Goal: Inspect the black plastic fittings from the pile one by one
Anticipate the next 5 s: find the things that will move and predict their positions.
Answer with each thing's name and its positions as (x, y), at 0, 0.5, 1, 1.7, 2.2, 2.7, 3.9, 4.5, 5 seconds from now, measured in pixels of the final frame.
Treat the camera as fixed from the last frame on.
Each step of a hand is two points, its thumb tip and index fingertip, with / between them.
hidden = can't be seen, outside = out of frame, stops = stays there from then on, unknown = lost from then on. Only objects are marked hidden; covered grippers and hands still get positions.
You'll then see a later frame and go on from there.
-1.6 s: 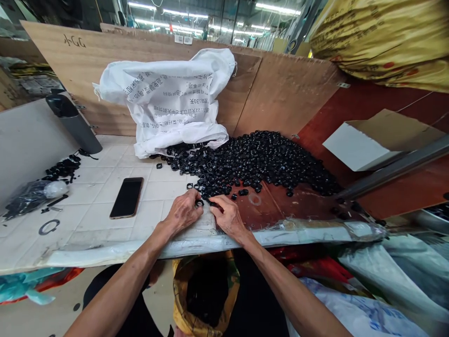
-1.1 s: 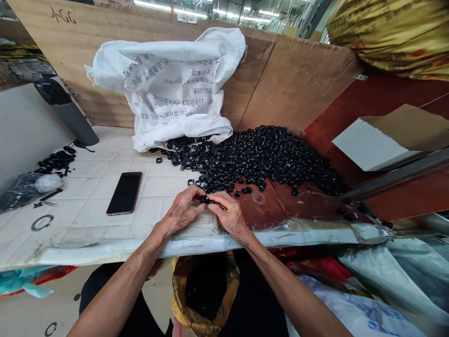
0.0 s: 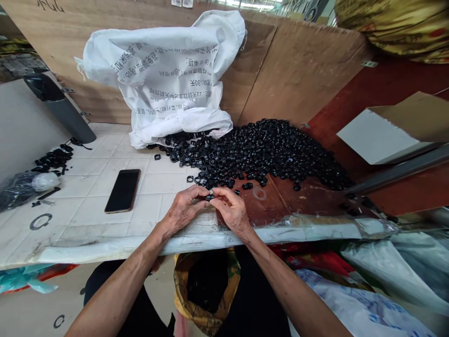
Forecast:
black plastic fitting: (210, 198) (209, 199) (208, 197) (204, 207) (198, 233) (199, 238) hidden hidden hidden
black plastic fitting: hidden hidden hidden (246, 216) (246, 216) (246, 216) (243, 216) (215, 212) (220, 197)
left hand: (208, 202)/(210, 197) (207, 203)/(210, 198) (206, 202)/(209, 196) (201, 213)/(205, 207) (198, 238)/(201, 229) (199, 248)/(198, 237) (205, 199)/(211, 197) (206, 194)/(211, 191) (199, 192)/(202, 187)
right hand: (213, 199)/(212, 193) (214, 197)/(215, 207) (212, 201)/(210, 199) (208, 211)/(206, 210) (205, 229)/(206, 237) (204, 243)/(203, 242) (239, 215)/(236, 209) (213, 215)/(209, 207) (217, 207)/(217, 203)

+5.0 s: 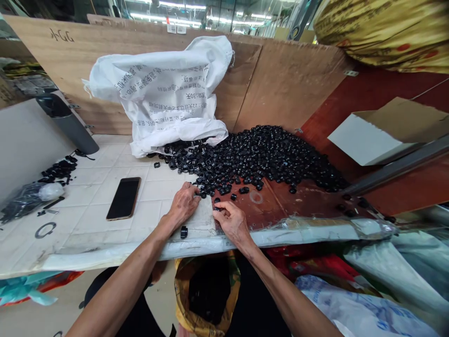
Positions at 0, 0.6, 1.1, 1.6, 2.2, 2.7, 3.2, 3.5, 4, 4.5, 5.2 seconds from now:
black plastic fitting: (217, 201) (214, 207) (211, 207) (211, 205) (200, 198) (198, 204) (197, 232) (202, 235) (206, 237) (203, 234) (196, 231)
left hand: (197, 197)/(200, 193) (202, 211)/(207, 202) (208, 214)/(213, 205) (207, 209)/(214, 205) (201, 202)/(205, 199) (199, 211)/(204, 203) (200, 234)/(203, 226) (204, 237)/(206, 229) (207, 239)/(209, 230) (207, 237)/(208, 230) (195, 230)/(200, 225)
right hand: (215, 212)/(214, 208) (216, 211)/(215, 205) (214, 211)/(212, 207) (214, 209)/(214, 204) (206, 198)/(206, 194) (205, 208)/(206, 202) (207, 230)/(211, 240) (210, 235)/(214, 242) (215, 232)/(213, 238) (212, 232)/(211, 232) (204, 223)/(205, 228)

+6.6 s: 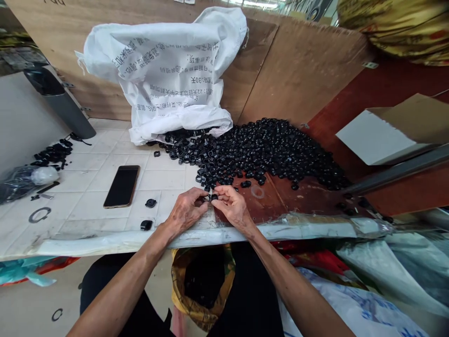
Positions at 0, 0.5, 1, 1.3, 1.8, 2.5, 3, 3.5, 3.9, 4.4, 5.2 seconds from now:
black plastic fitting: (213, 198) (209, 199) (211, 199) (210, 199) (210, 200) (210, 200) (210, 200) (210, 200) (209, 198) (209, 202) (193, 209)
left hand: (205, 202)/(209, 196) (207, 204)/(207, 197) (208, 204)/(212, 198) (208, 203)/(212, 198) (209, 204)/(213, 199) (209, 204)/(211, 200) (210, 204)/(210, 200) (210, 205)/(212, 201) (208, 203)/(209, 198) (208, 206)/(211, 202) (189, 212)/(195, 212)
right hand: (213, 201)/(213, 193) (214, 201)/(210, 197) (213, 201)/(214, 192) (214, 201)/(210, 198) (215, 199)/(212, 198) (214, 200)/(210, 199) (215, 200)/(212, 197) (214, 200)/(212, 195) (217, 199)/(219, 210) (213, 204)/(210, 202) (204, 200)/(206, 200)

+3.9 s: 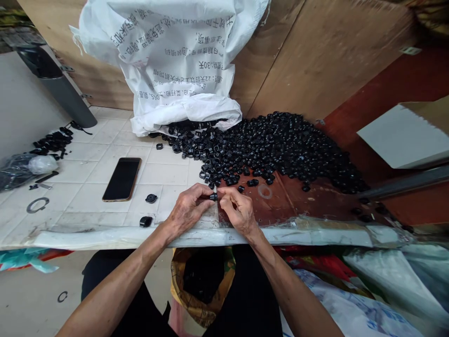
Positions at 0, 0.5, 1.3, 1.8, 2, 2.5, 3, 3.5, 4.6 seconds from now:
black plastic fitting: (213, 197) (213, 200) (195, 206) (174, 180) stops
left hand: (212, 202)/(214, 196) (211, 205)/(215, 201) (191, 210)/(197, 210) (199, 180)/(204, 180) (198, 183)/(201, 183) (204, 187)/(204, 178) (210, 186)/(206, 185) (213, 188)/(212, 181) (211, 189)/(213, 182)
right hand: (222, 198)/(223, 209) (217, 202)/(214, 200) (208, 197)/(209, 197) (211, 192)/(210, 194) (212, 188)/(214, 188) (212, 188)/(210, 182) (214, 187)/(212, 179) (215, 185)/(214, 182) (217, 184)/(214, 188)

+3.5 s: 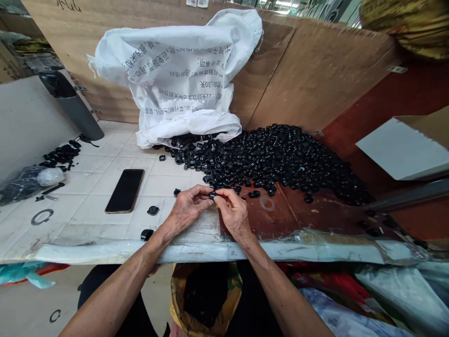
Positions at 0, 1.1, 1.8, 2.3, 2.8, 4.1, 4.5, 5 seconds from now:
black plastic fitting: (213, 195) (212, 197) (211, 196) (202, 212) (201, 222) hidden (190, 230) (190, 230)
left hand: (214, 201)/(213, 193) (213, 202)/(214, 194) (211, 201)/(212, 193) (204, 218)/(202, 207) (201, 227)/(204, 218) (207, 196)/(212, 192) (213, 200)/(211, 191) (218, 203)/(216, 197)
right hand: (217, 197)/(215, 194) (218, 196)/(216, 200) (214, 200)/(214, 199) (208, 219)/(207, 215) (206, 222)/(206, 227) (221, 200)/(218, 197) (222, 199)/(219, 192) (220, 198)/(217, 200)

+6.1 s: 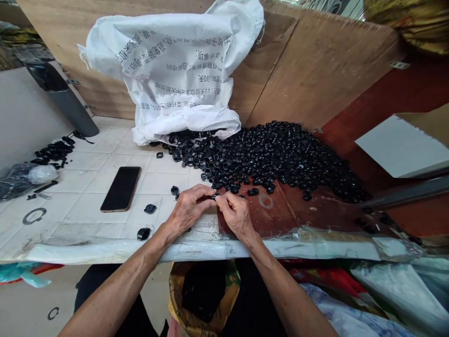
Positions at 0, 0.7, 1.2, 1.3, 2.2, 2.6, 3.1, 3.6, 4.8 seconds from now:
right hand: (218, 197)/(224, 211) (218, 199)/(219, 195) (218, 199)/(218, 195) (218, 197)/(219, 200) (219, 200)/(217, 195) (219, 199)/(218, 192) (218, 200)/(216, 196) (220, 192)/(225, 208) (221, 199)/(218, 196)

